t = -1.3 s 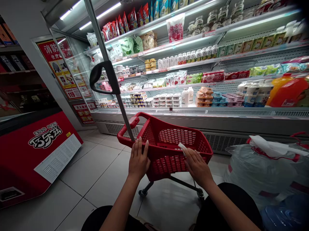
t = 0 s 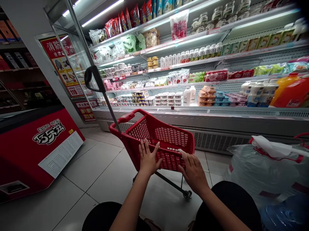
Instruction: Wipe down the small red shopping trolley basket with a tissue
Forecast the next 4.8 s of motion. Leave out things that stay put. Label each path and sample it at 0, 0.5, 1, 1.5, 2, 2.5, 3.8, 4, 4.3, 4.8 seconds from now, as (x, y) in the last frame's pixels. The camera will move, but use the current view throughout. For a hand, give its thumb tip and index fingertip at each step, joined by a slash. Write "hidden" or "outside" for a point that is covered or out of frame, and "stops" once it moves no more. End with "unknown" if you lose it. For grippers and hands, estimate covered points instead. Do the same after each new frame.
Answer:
small red shopping trolley: (156, 142) (154, 144) (155, 143) (156, 143) (155, 143) (154, 143) (153, 142) (152, 142) (155, 141) (163, 140)
white tissue: (182, 152) (176, 170) (180, 153) (173, 159) (172, 159) (179, 159) (171, 157) (165, 160) (158, 164) (163, 148)
left hand: (162, 158)/(158, 142) (163, 158)/(152, 144) (158, 157)/(152, 143) (150, 155)/(151, 145) (148, 155)/(152, 146) (155, 157)/(154, 148) (159, 167)/(160, 154) (151, 163)/(148, 150) (157, 164)/(149, 150) (160, 164)/(148, 148)
right hand: (181, 165)/(181, 151) (181, 177)/(173, 167) (182, 162)/(176, 153) (180, 169)/(171, 161) (175, 174)/(171, 161) (184, 163)/(177, 153) (180, 160)/(170, 158) (176, 164)/(163, 161) (164, 171)/(153, 168) (172, 155)/(162, 148)

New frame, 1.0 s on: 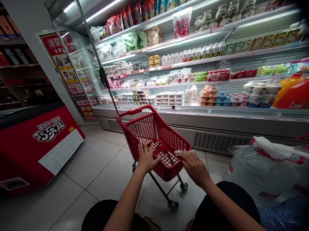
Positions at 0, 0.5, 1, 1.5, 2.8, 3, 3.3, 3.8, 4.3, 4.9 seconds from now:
small red shopping trolley: (156, 142) (157, 142) (157, 142) (155, 143) (155, 142) (154, 141) (156, 140) (165, 139) (169, 141) (170, 141)
white tissue: (182, 153) (175, 158) (173, 159) (180, 159) (172, 156) (166, 159) (159, 163) (164, 147) (170, 144) (168, 147)
left hand: (159, 156)/(153, 143) (151, 155)/(153, 144) (149, 155)/(153, 145) (156, 157)/(156, 148) (160, 166)/(161, 154) (152, 162)/(149, 149) (158, 163)/(151, 149) (161, 163)/(150, 147) (157, 163)/(151, 149) unknown
right hand: (183, 162)/(178, 153) (182, 169)/(172, 161) (177, 173)/(172, 161) (185, 163)/(179, 153) (182, 160)/(171, 158) (177, 164)/(165, 160) (165, 171)/(154, 167) (173, 155)/(163, 147) (180, 154)/(171, 144) (179, 157)/(169, 149)

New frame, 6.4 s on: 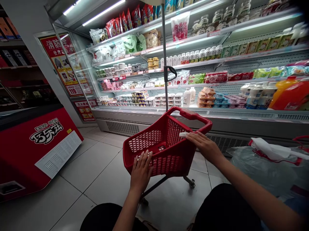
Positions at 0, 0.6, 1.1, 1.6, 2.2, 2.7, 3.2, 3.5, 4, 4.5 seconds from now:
white tissue: (184, 135) (184, 135) (187, 133) (191, 131) (180, 136) (185, 132) (184, 132) (171, 141) (181, 133) (169, 143)
left hand: (151, 165)/(152, 153) (169, 159)/(170, 146) (169, 160)/(170, 146) (171, 159)/(170, 146) (172, 160)/(171, 146) (175, 159)/(173, 144) (155, 164)/(158, 151) stops
right hand: (198, 142)/(185, 135) (197, 142)/(184, 136) (198, 143)/(187, 135) (203, 142)/(191, 133) (189, 145)/(179, 138) (192, 142)/(183, 135) (194, 141)/(184, 133) (178, 152)/(169, 143) (191, 143)/(182, 135) (180, 153)/(170, 144)

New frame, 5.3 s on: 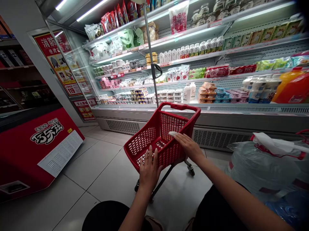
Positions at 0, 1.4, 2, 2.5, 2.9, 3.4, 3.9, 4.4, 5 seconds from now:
white tissue: (173, 134) (173, 141) (171, 161) (175, 151) (177, 157) (186, 153) (176, 159) (180, 156) (184, 145)
left hand: (159, 164)/(158, 150) (161, 163)/(163, 152) (166, 167)/(162, 151) (156, 163)/(159, 150) (166, 164)/(166, 149) (171, 166)/(172, 151) (174, 166)/(173, 149) (179, 162)/(181, 147) (173, 153)/(174, 139)
right hand: (182, 144)/(173, 136) (179, 141)/(176, 135) (177, 166)/(169, 162) (176, 156)/(174, 144) (186, 167)/(180, 156) (193, 160)/(188, 150) (188, 165)/(178, 157) (185, 165)/(176, 157) (193, 155)/(186, 145)

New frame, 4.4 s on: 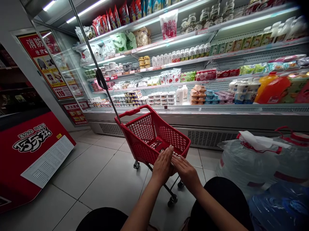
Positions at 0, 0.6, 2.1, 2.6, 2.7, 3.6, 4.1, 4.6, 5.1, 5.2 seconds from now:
small red shopping trolley: (154, 140) (156, 138) (155, 132) (158, 129) (160, 129) (160, 133) stops
white tissue: (173, 158) (176, 147) (163, 138) (175, 134) (176, 135) (179, 138) (176, 136) (180, 137) (174, 139) (173, 139)
left hand: (172, 163)/(173, 149) (166, 155)/(167, 141) (155, 147)/(160, 132) (162, 143)/(166, 130) (163, 143)/(168, 131) (164, 147)/(166, 133) (162, 147)/(165, 132) (165, 147)/(168, 133) stops
right hand: (177, 166)/(168, 159) (185, 156)/(178, 147) (170, 144)/(163, 136) (185, 141)/(177, 134) (189, 141)/(180, 133) (184, 143)/(180, 135) (184, 144)/(176, 135) (183, 148)/(179, 138) (173, 145)/(168, 134) (171, 145)/(165, 135)

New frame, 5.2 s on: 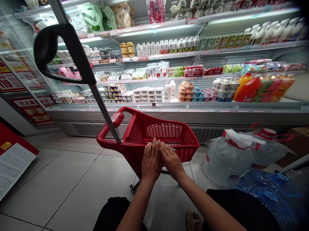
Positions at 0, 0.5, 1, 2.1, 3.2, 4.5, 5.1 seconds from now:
small red shopping trolley: (152, 141) (151, 142) (151, 142) (151, 141) (148, 139) (143, 138) (143, 139)
white tissue: (167, 148) (177, 143) (174, 143) (152, 146) (167, 142) (170, 147) (158, 158)
left hand: (159, 157)/(159, 141) (160, 160)/(165, 143) (149, 156)/(152, 141) (149, 154)/(148, 139) (151, 156)/(151, 140) (155, 159)/(156, 143) (155, 151)/(146, 142)
right hand: (165, 155)/(158, 144) (184, 154)/(177, 141) (183, 153)/(174, 141) (156, 154)/(146, 144) (178, 153)/(168, 143) (180, 158)/(170, 147) (169, 170)/(157, 159)

